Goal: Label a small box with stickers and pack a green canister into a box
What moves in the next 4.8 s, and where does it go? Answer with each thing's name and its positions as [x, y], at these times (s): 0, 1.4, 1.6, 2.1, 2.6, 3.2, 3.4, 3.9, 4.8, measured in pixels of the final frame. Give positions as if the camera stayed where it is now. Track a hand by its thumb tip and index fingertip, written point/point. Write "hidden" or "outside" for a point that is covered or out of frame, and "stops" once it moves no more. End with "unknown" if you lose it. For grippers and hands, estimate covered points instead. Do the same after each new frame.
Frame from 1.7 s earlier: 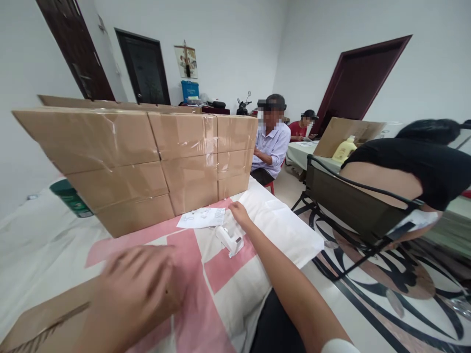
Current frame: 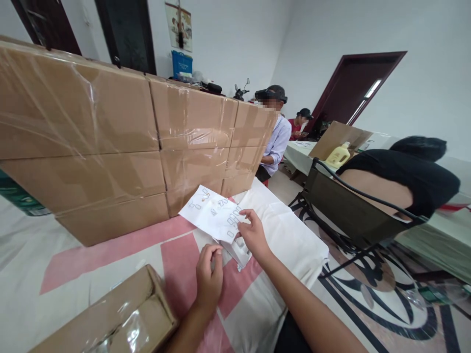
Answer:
white sticker sheet: [213, 213] [222, 221] [219, 219] [205, 224] [205, 237] [203, 239] [202, 240] [210, 234] [205, 241]
left hand: [218, 251]/[223, 252] [211, 248]/[210, 245] [210, 249]/[207, 244] [215, 252]/[212, 245] [220, 250]/[215, 239] [221, 251]/[218, 238] [221, 252]/[214, 238] [224, 251]/[215, 240] [224, 251]/[220, 245]
right hand: [238, 225]/[240, 216] [237, 231]/[237, 224] [235, 231]/[235, 225] [233, 235]/[233, 226] [229, 242]/[234, 225] [224, 246]/[222, 245] [222, 242]/[222, 248] [225, 244]/[227, 249] [227, 246]/[230, 252]

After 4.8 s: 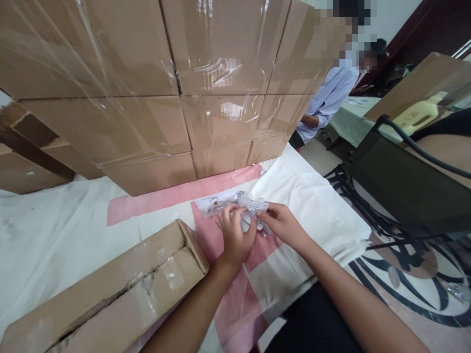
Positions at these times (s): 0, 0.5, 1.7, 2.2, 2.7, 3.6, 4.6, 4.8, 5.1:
white sticker sheet: [232, 205] [228, 205] [232, 202] [232, 201] [234, 199] [232, 198] [237, 195] stops
right hand: [256, 214]/[258, 220] [254, 213]/[253, 218] [253, 211]/[255, 215] [251, 211]/[253, 215] [252, 212]/[253, 216] [254, 211]/[258, 215] [253, 208]/[254, 214] [253, 209]/[253, 213] [254, 211]/[254, 206]

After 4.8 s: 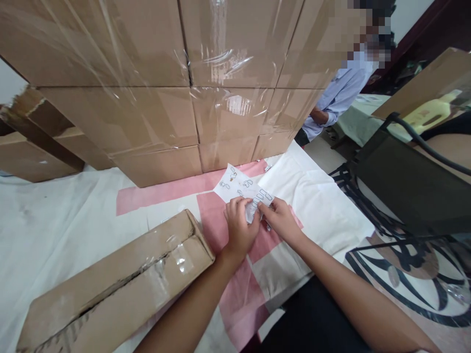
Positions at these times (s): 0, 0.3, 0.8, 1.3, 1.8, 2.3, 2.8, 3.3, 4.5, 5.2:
white sticker sheet: [244, 189] [243, 190] [239, 190] [244, 194] [245, 194] [242, 194] [243, 193] [243, 193] [241, 193] [250, 196]

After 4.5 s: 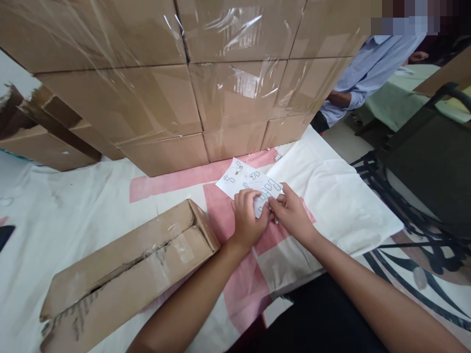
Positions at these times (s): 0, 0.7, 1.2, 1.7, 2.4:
white sticker sheet: [247, 183] [257, 188] [248, 187] [243, 187] [233, 189]
left hand: [265, 204]/[261, 196] [264, 201]/[263, 195] [255, 202]/[256, 196] [252, 202]/[255, 200] [248, 202]/[248, 200]
right hand: [267, 199]/[269, 194] [270, 201]/[271, 193] [264, 199]/[264, 193] [261, 199]/[262, 193] [261, 206]/[249, 200]

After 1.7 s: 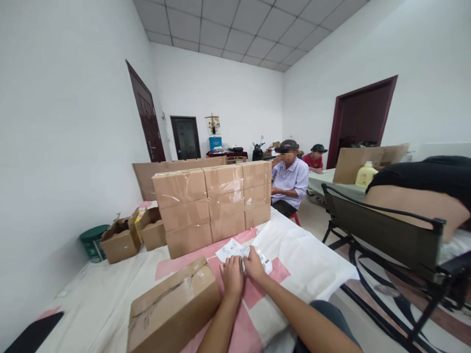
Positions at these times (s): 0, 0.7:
right hand: [246, 259]/[245, 253] [247, 265]/[238, 262]

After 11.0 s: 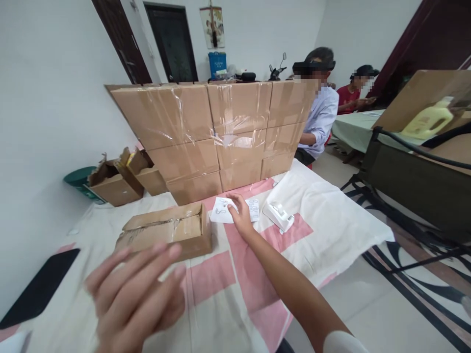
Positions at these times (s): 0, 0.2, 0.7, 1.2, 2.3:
white sticker sheet: [233, 210] [230, 208] [229, 225] [234, 225] [235, 240]
left hand: [180, 262]/[188, 245] [203, 229]/[199, 206] [218, 233]/[222, 227] [233, 233]/[229, 224] [223, 226]/[223, 216]
right hand: [229, 205]/[229, 196] [236, 199]/[235, 192] [236, 214]/[236, 210] [237, 214]/[232, 214] [229, 228]/[227, 222]

